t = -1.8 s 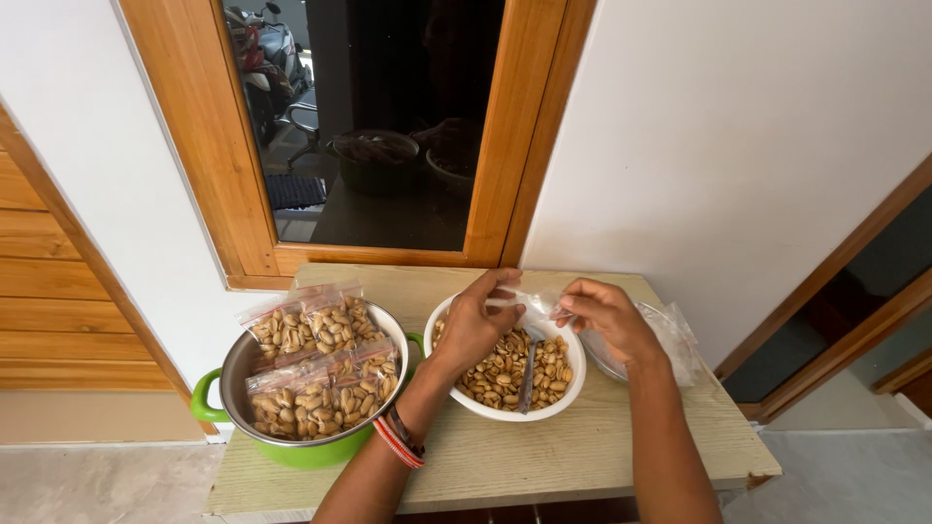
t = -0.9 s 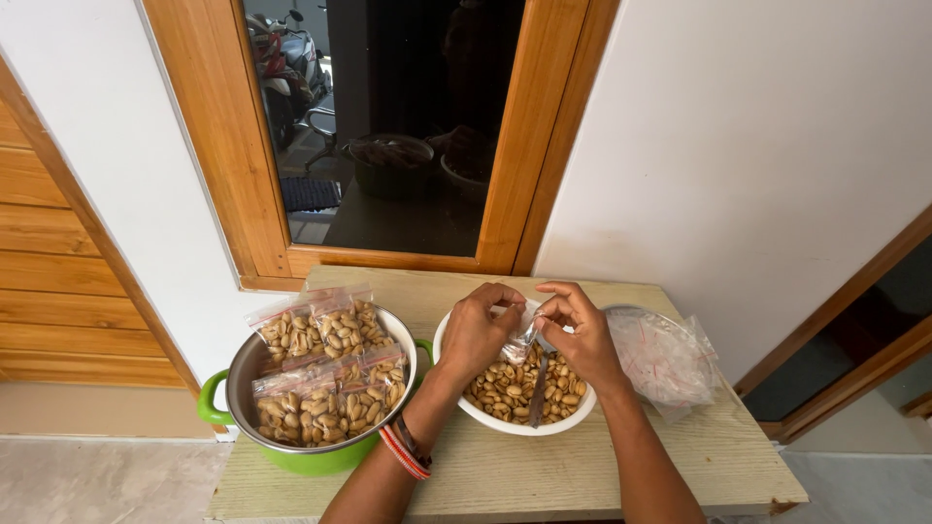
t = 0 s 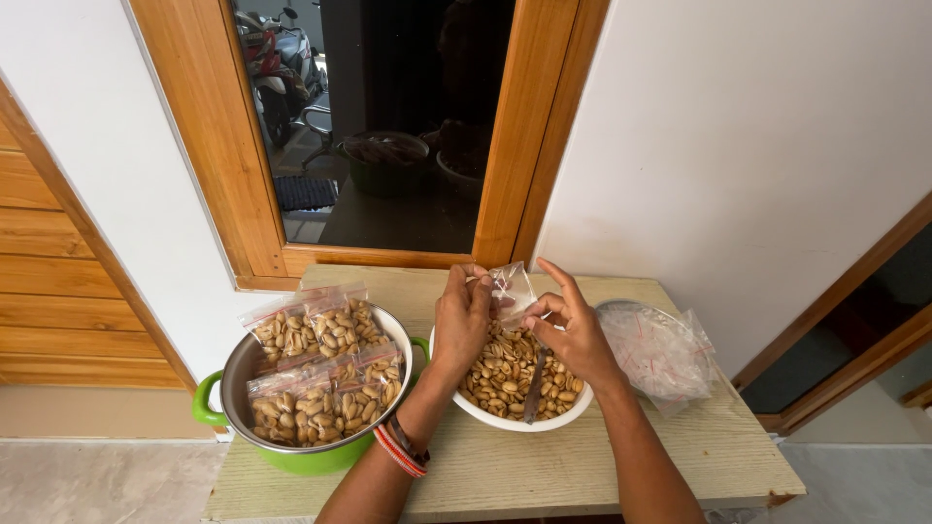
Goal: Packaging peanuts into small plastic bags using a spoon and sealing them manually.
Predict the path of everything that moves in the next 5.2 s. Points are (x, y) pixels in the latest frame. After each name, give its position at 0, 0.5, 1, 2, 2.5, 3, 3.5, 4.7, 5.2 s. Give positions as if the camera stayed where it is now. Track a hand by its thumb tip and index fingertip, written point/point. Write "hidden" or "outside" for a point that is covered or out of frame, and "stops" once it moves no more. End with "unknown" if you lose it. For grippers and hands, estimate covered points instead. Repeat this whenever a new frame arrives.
small clear zip bag: (508, 293) (533, 320) (534, 322) (532, 327) (527, 329) (527, 326) (511, 304) (493, 293) (494, 294)
metal spoon: (536, 381) (536, 381) (536, 381) (536, 381) (536, 381) (536, 381) (536, 381) (553, 340) (585, 365)
left hand: (487, 281)/(489, 277) (538, 353)/(546, 292) (545, 349)/(543, 300) (546, 356)/(539, 306) (541, 354)/(535, 309) (538, 350)/(534, 310) (530, 318)/(512, 286) (521, 296)/(504, 279) (521, 297)/(504, 279)
right hand: (530, 323)/(542, 257) (551, 318)/(556, 258) (553, 312)/(551, 264) (542, 323)/(542, 272) (539, 324)/(537, 275) (541, 324)/(534, 277) (552, 310)/(544, 275) (535, 395)/(516, 388) (639, 334)/(626, 336)

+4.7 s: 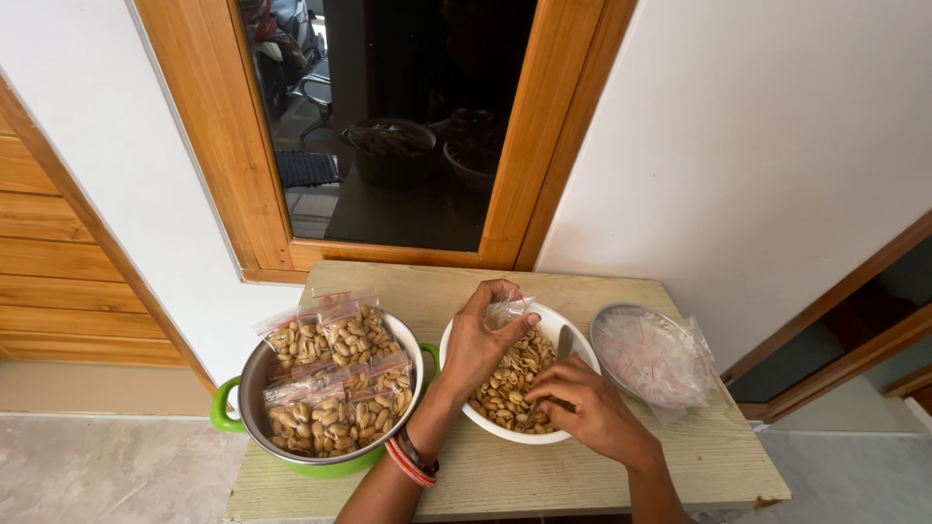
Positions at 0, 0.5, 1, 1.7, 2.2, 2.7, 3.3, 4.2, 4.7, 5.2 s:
small clear zip bag: (507, 310) (507, 312) (509, 313) (511, 315) (511, 316) (517, 325) (534, 341) (532, 342) stops
metal spoon: (562, 354) (592, 382) (576, 382) (571, 374) (592, 369) (641, 335) (610, 334) (590, 338) (606, 342) (646, 378)
left hand: (535, 316)/(517, 296) (535, 317)/(518, 296) (536, 321)/(520, 299) (538, 322)/(521, 301) (538, 324)/(522, 302) (542, 341)/(527, 306) (542, 363)/(540, 317) (542, 366)/(542, 317) (541, 343)/(531, 315) (543, 337)/(526, 344)
right hand: (543, 407)/(525, 400) (649, 358)/(635, 356) (591, 374)/(571, 378) (609, 366)/(584, 380) (633, 356)/(612, 370) (708, 318)/(677, 335) (674, 296)/(648, 319) (628, 319)/(606, 340) (666, 357)/(635, 352) (712, 399)/(673, 398)

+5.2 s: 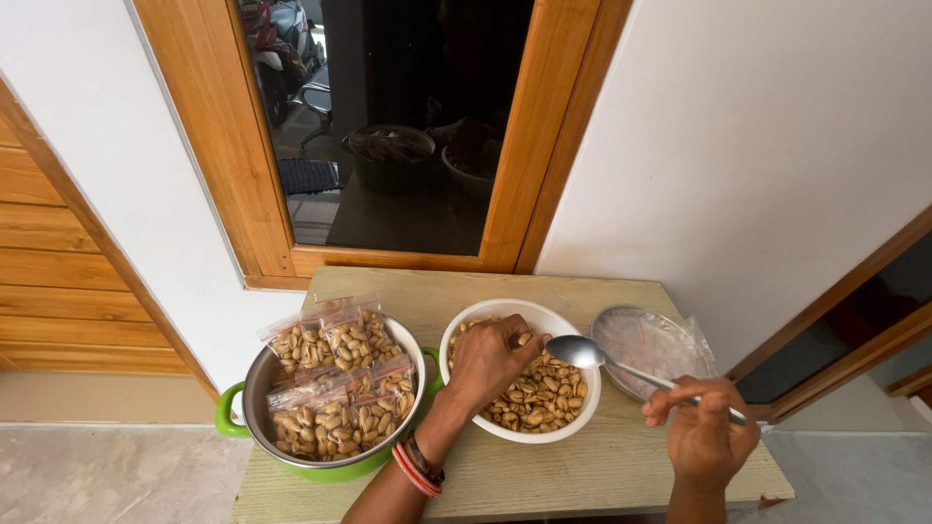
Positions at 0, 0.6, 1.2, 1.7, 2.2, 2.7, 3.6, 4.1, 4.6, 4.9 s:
small clear zip bag: (524, 342) (525, 343) (530, 340) (530, 348) (532, 340) (523, 338) (529, 350) (532, 357) (543, 358) (539, 352)
metal spoon: (641, 374) (627, 376) (638, 375) (580, 382) (626, 416) stops
left hand: (543, 338)/(526, 345) (540, 346)/(534, 344) (546, 335)/(541, 336) (551, 353)/(542, 338) (542, 355)/(539, 332) (540, 338)/(533, 342) (531, 328)/(534, 321) (540, 338)/(541, 336) stops
right hand: (710, 396)/(672, 396) (673, 409)/(640, 396) (691, 407)/(655, 402) (620, 389)/(602, 373) (633, 523)/outside (665, 500)/outside (545, 351)/(535, 353) (551, 347)/(546, 344) (559, 346)/(555, 341) (544, 352)/(541, 338)

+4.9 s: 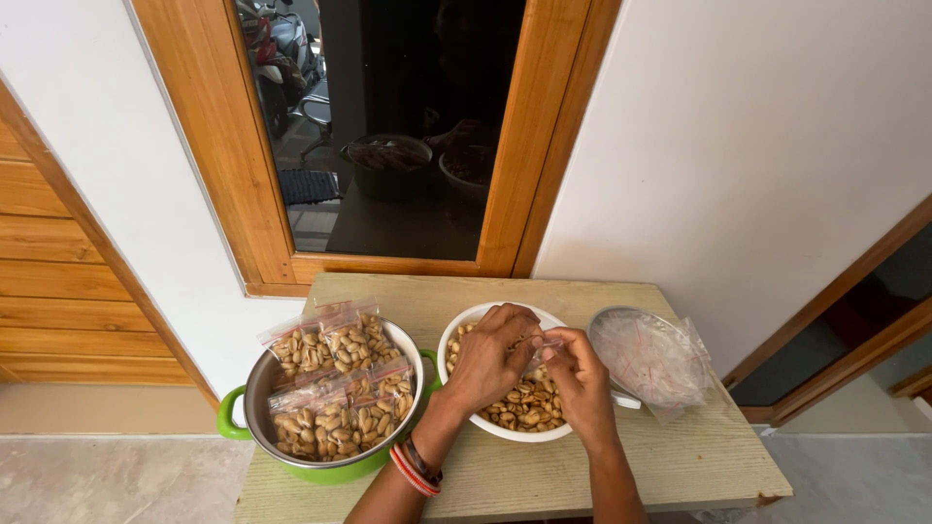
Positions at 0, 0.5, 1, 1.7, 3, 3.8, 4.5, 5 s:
small clear zip bag: (540, 351) (541, 353) (539, 352) (537, 347) (498, 314) (499, 313) (494, 319) (495, 326)
metal spoon: (623, 399) (623, 399) (623, 399) (623, 399) (564, 387) (578, 398) (570, 389) (548, 396)
left hand: (538, 338)/(538, 334) (540, 345)/(543, 320) (550, 368)/(549, 303) (536, 360)/(546, 313) (521, 315)/(507, 287) (522, 324)/(508, 291) (524, 318)/(504, 286) (525, 322)/(514, 302)
right hand: (545, 351)/(542, 337) (551, 350)/(553, 348) (542, 356)/(538, 351) (545, 354)/(541, 360) (632, 391)/(626, 373) (628, 385)/(608, 393) (616, 386)/(599, 392) (568, 392)/(560, 403)

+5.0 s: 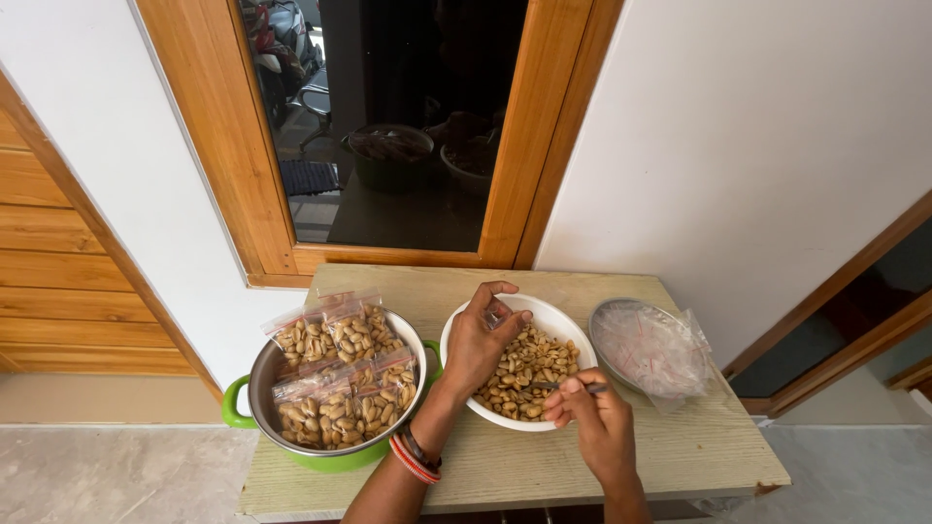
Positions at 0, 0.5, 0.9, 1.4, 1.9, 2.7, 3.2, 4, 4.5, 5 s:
small clear zip bag: (497, 317) (513, 331) (521, 342) (527, 338) (522, 332) (515, 335) (519, 338) (518, 337) (522, 339) (500, 319)
metal spoon: (553, 386) (628, 365) (597, 326) (587, 295) (593, 310) (581, 355) (594, 348) (592, 360) (590, 352) (563, 367)
left hand: (527, 313)/(515, 293) (531, 330)/(523, 293) (533, 349)/(534, 297) (535, 351)/(538, 300) (533, 340)/(536, 294) (541, 344)/(535, 287) (543, 347)/(540, 292) (535, 358)/(538, 286) (543, 354)/(544, 292) (526, 311)/(518, 281)
right hand: (569, 383)/(560, 394) (668, 365)/(649, 370) (654, 306)/(639, 314) (615, 256)/(603, 278) (649, 298)/(622, 305) (627, 383)/(591, 372) (648, 371)/(618, 365) (639, 381)/(609, 376) (643, 373)/(617, 371) (559, 405)/(559, 380)

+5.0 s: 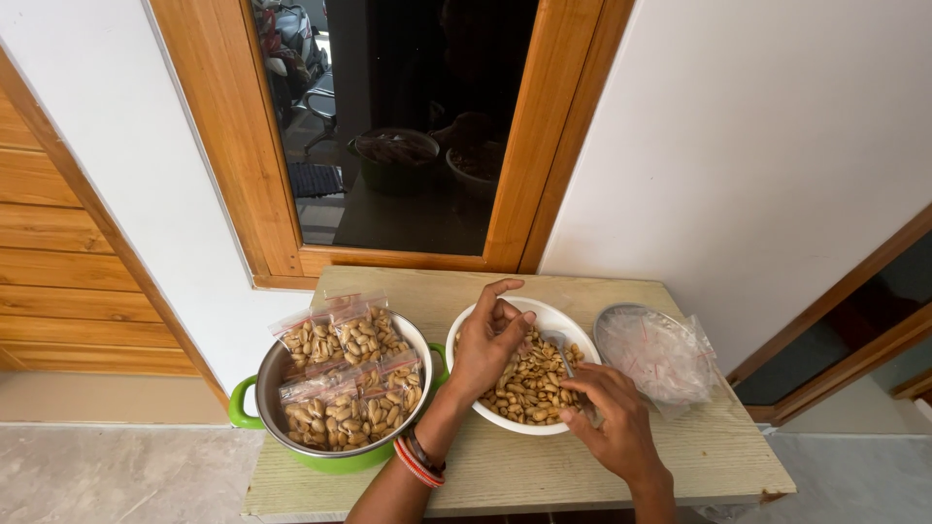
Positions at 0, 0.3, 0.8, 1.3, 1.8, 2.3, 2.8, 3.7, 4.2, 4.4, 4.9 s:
small clear zip bag: (505, 323) (507, 330) (507, 331) (514, 304) (503, 316) (486, 310) (490, 314) (500, 321) (499, 322) (501, 320) (509, 326)
metal spoon: (569, 371) (570, 395) (570, 395) (570, 395) (570, 395) (570, 395) (573, 338) (589, 354) (577, 354) (577, 353) (620, 327)
left hand: (532, 315)/(523, 285) (516, 304)/(515, 285) (490, 296)/(499, 275) (532, 315)/(519, 281) (518, 313)/(500, 273) (515, 304)/(491, 279) (517, 307)/(499, 280) (527, 318)/(507, 279) (526, 321)/(507, 280) (526, 320)/(507, 280) (534, 335)/(520, 284)
right hand: (564, 409)/(563, 385) (585, 367)/(578, 356) (499, 367)/(516, 363) (505, 327)/(517, 321) (502, 345)/(508, 334) (563, 456)/(549, 391) (598, 364)/(583, 361) (641, 337)/(631, 328) (619, 336)/(605, 328) (627, 335)/(614, 329) (688, 317)/(675, 308)

